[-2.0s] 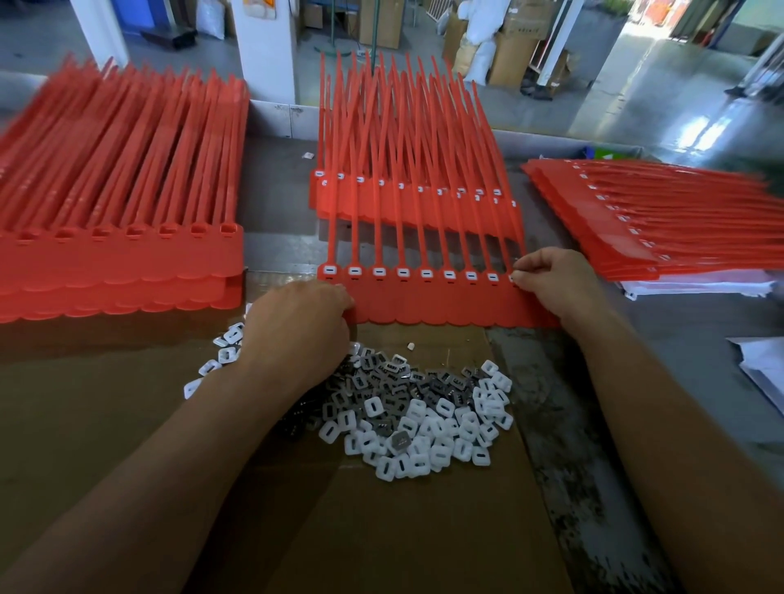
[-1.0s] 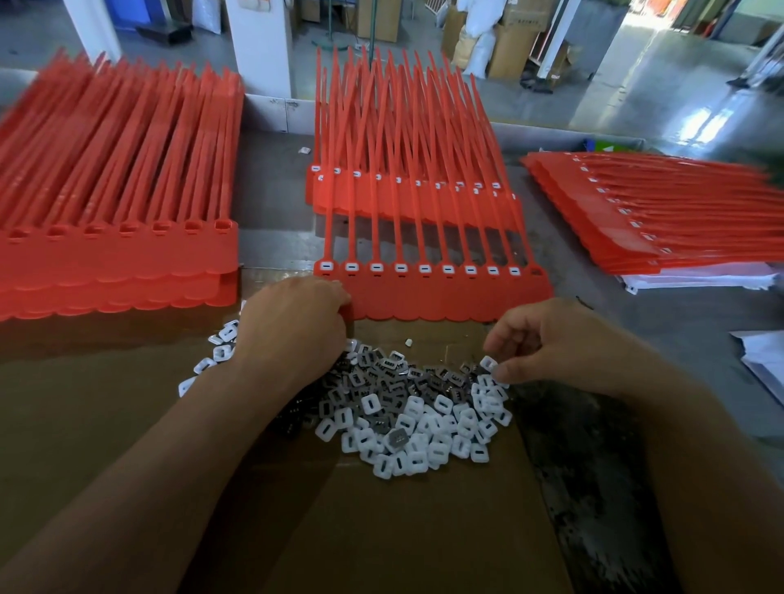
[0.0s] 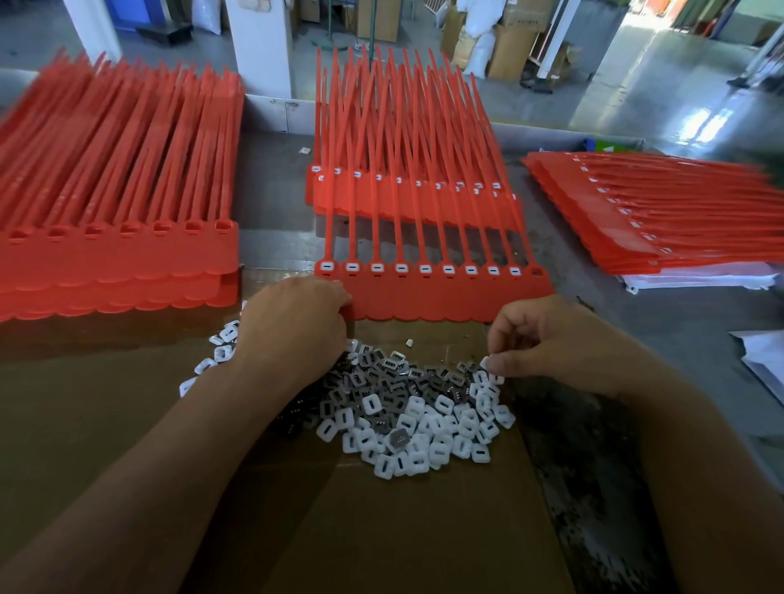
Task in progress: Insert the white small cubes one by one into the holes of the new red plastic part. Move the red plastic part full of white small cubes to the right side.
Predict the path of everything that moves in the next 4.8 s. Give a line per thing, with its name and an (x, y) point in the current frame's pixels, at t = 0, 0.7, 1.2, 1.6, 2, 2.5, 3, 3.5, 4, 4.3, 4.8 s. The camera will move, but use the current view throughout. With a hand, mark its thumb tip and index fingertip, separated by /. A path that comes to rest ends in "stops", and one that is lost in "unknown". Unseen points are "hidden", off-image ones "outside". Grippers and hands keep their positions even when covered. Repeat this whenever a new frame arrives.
red plastic seal strip: (428, 280) (428, 280) (428, 280) (428, 280) (428, 280) (428, 280) (428, 280) (428, 280) (444, 270) hidden hidden
small white plastic insert: (514, 271) (514, 271) (514, 271) (514, 271) (514, 271) (514, 271) (514, 271) (514, 271) (531, 222) hidden hidden
small white plastic insert: (486, 364) (538, 265) (537, 270) (533, 272) (532, 274) (534, 277) (535, 275) (535, 272) (560, 210) hidden hidden
right hand: (477, 369)/(487, 358) (536, 259)/(530, 258) (533, 269)/(528, 265) (529, 271)/(530, 260) (529, 274)/(538, 258) (530, 278)/(538, 259) (539, 274)/(542, 263) (531, 268)/(541, 257) (534, 229)/(537, 203) unknown

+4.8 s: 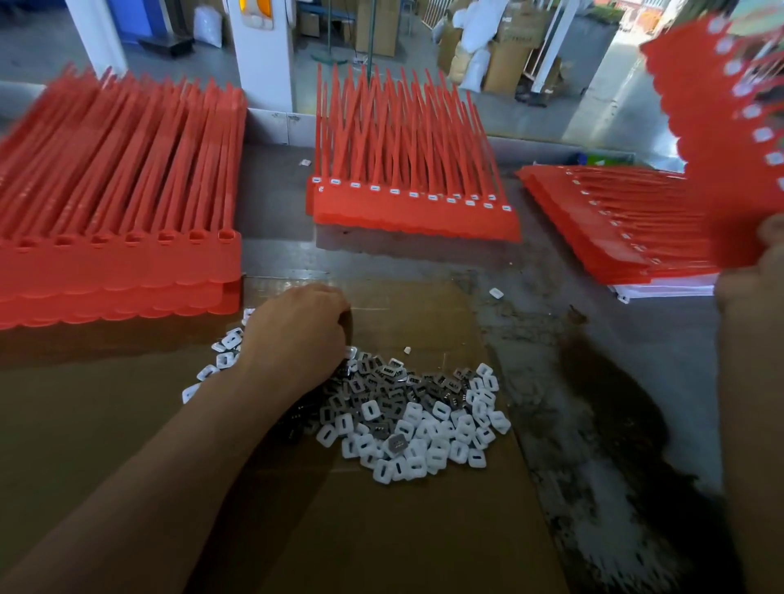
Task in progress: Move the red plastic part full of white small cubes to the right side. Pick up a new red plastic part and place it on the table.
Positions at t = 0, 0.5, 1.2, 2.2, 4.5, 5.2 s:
red plastic seal strip: hidden hidden (653, 244) (614, 218) (607, 218) (607, 218)
red plastic seal strip: (115, 245) (115, 245) (115, 245) (115, 245) (166, 197) (431, 254)

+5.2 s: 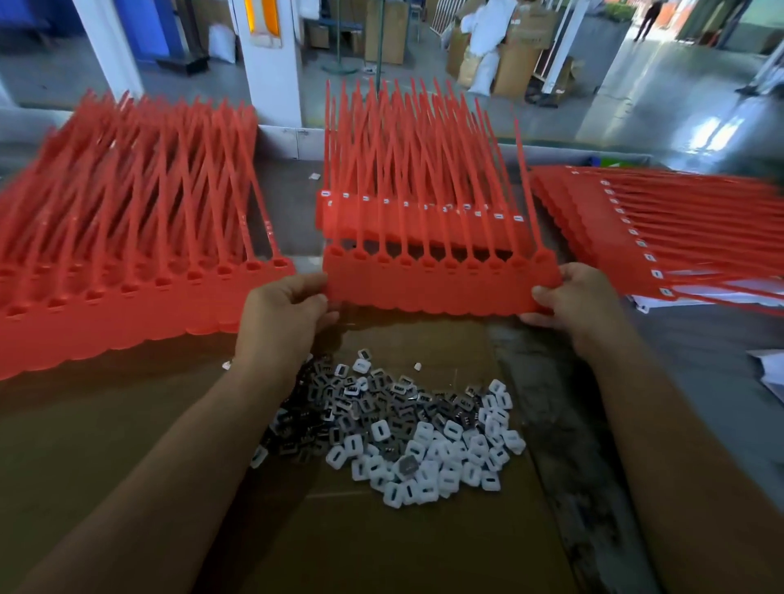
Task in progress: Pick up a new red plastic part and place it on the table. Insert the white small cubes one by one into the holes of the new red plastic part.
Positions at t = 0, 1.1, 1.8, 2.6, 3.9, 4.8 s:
red plastic seal strip: (439, 269) (424, 284) stops
small metal clip: hidden hidden (343, 370) (340, 288) stops
left hand: (321, 297)/(333, 269) (302, 319)/(345, 301) (307, 326)/(352, 303) (346, 330)/(369, 320) (339, 334)/(361, 324) (337, 331)/(361, 321)
right hand: (530, 287)/(531, 278) (367, 347)/(355, 341) (334, 348)/(334, 349) (337, 279)/(332, 284) (381, 370)/(375, 363) (376, 357)/(383, 360)

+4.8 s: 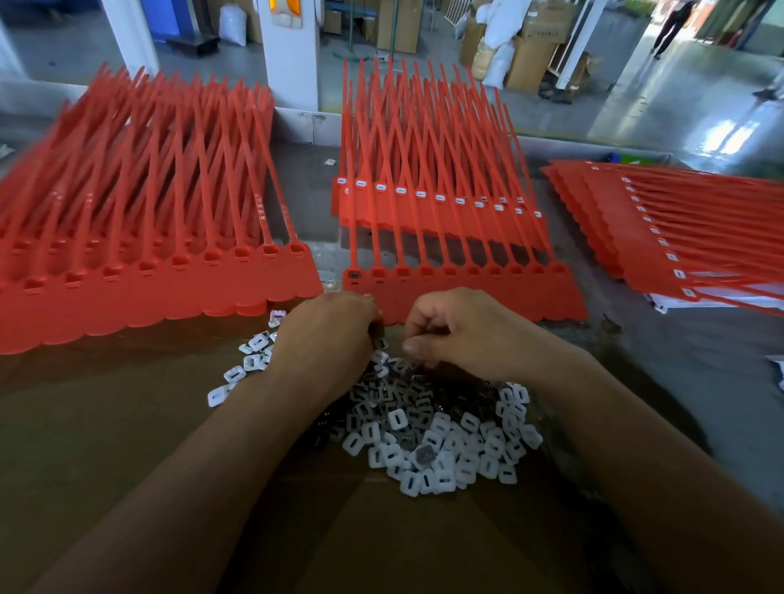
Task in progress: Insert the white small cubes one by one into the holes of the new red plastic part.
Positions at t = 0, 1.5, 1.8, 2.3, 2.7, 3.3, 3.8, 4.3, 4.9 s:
small metal clip: (405, 349) (377, 269) stops
right hand: (393, 345)/(402, 348) (384, 257)/(384, 271) (380, 261)/(385, 279) (381, 259)/(379, 272) (380, 260)/(378, 266) (385, 270)/(377, 269) (397, 344)/(386, 335) (394, 358)/(406, 359) (407, 328)/(402, 328)

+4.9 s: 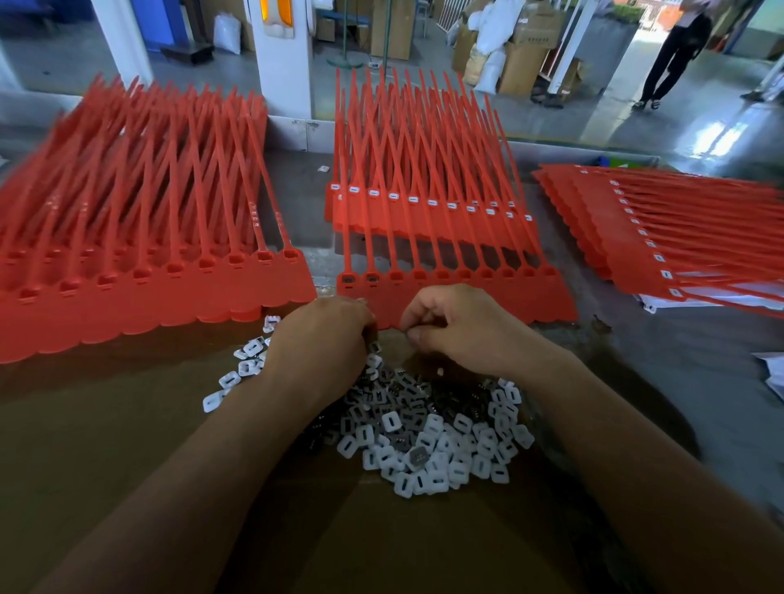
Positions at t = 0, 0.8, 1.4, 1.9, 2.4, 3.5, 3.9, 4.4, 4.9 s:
small metal clip: (405, 332) (392, 274) stops
right hand: (401, 333)/(396, 333) (390, 269)/(383, 266) (391, 278)/(381, 268) (394, 274)/(384, 268) (406, 365)/(396, 354) (421, 269)/(410, 268) (424, 277)/(409, 272) (411, 280)/(407, 272) (412, 380)/(407, 376)

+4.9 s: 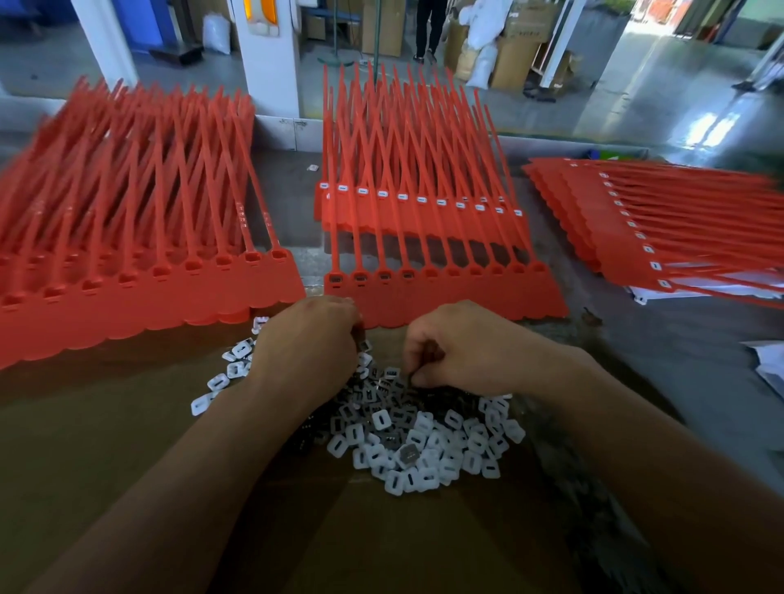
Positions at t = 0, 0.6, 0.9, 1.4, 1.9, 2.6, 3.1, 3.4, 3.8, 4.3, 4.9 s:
small metal clip: hidden (422, 336) (431, 331) (428, 275) stops
small metal clip: hidden hidden hidden hidden hidden (459, 329) (460, 316) (465, 316) (454, 334) (452, 312) (440, 322)
right hand: (402, 378)/(397, 374) (416, 332)/(414, 338) (426, 331)/(428, 334) (424, 270)/(416, 275) (436, 329)/(438, 320) (458, 324)/(460, 329) (454, 323)/(452, 314) (454, 318)/(451, 313) (445, 338)/(452, 337) (461, 345)/(446, 314) (457, 275)/(465, 276)

